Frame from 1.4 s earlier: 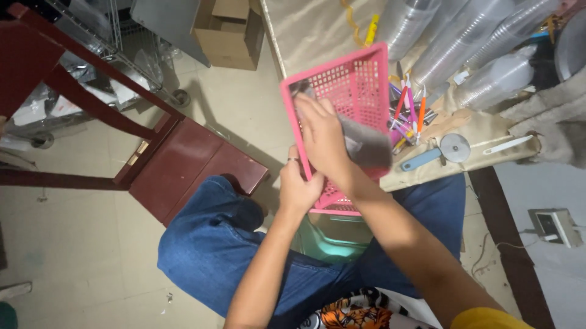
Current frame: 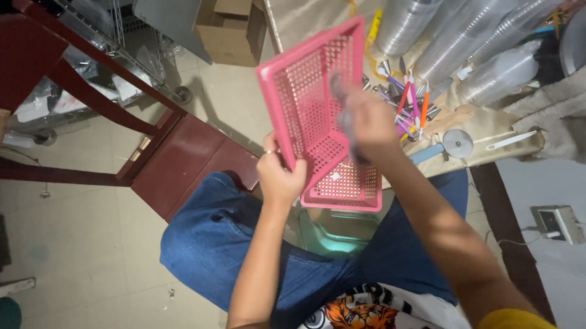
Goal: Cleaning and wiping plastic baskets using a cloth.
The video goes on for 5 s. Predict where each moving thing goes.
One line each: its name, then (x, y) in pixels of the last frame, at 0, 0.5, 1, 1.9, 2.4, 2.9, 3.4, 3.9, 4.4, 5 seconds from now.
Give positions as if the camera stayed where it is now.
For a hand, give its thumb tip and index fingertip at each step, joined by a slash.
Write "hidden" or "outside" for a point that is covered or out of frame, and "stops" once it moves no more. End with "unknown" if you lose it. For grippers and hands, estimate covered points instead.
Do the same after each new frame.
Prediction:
pink perforated plastic basket: (316, 105) (358, 125) (333, 116) (292, 100) (345, 119) (340, 119) (316, 103) (349, 120) (350, 125) (360, 124)
grey cloth: (346, 117) (388, 143) (344, 125) (330, 172) (341, 150) (321, 170) (304, 175) (322, 145) (342, 143) (329, 110)
left hand: (298, 152)/(281, 130) (326, 169)/(312, 141) (313, 173)/(303, 143) (283, 160)/(272, 137) (324, 165)/(301, 122) (317, 162)/(299, 127) (289, 150)/(273, 126) (312, 158)/(302, 129) (316, 158)/(303, 126) (319, 164)/(307, 129)
right hand: (352, 97)/(336, 87) (350, 87)/(355, 72) (347, 115)/(350, 88) (296, 173)/(301, 176) (336, 114)/(325, 116) (315, 142)/(304, 125) (303, 162)/(294, 151) (323, 108)/(309, 81) (355, 104)/(366, 74) (325, 110)/(330, 79)

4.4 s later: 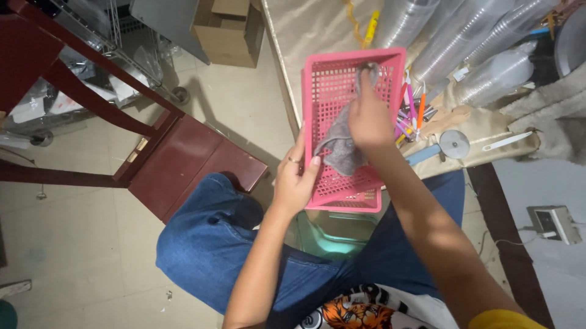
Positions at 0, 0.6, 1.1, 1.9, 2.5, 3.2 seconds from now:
pink perforated plastic basket: (351, 123) (361, 123) (318, 95) (341, 111) (315, 97) (318, 105)
grey cloth: (342, 142) (330, 107) (328, 142) (322, 129) (322, 151) (347, 175)
left hand: (316, 156)/(303, 124) (320, 162)/(308, 127) (294, 151)/(288, 128) (312, 152)/(308, 130) (284, 144)/(271, 118) (291, 148)/(273, 114)
right hand: (356, 103)/(367, 73) (326, 108)/(331, 77) (302, 162)/(286, 131) (324, 141)/(303, 122) (321, 163)/(303, 161) (334, 161)/(326, 139)

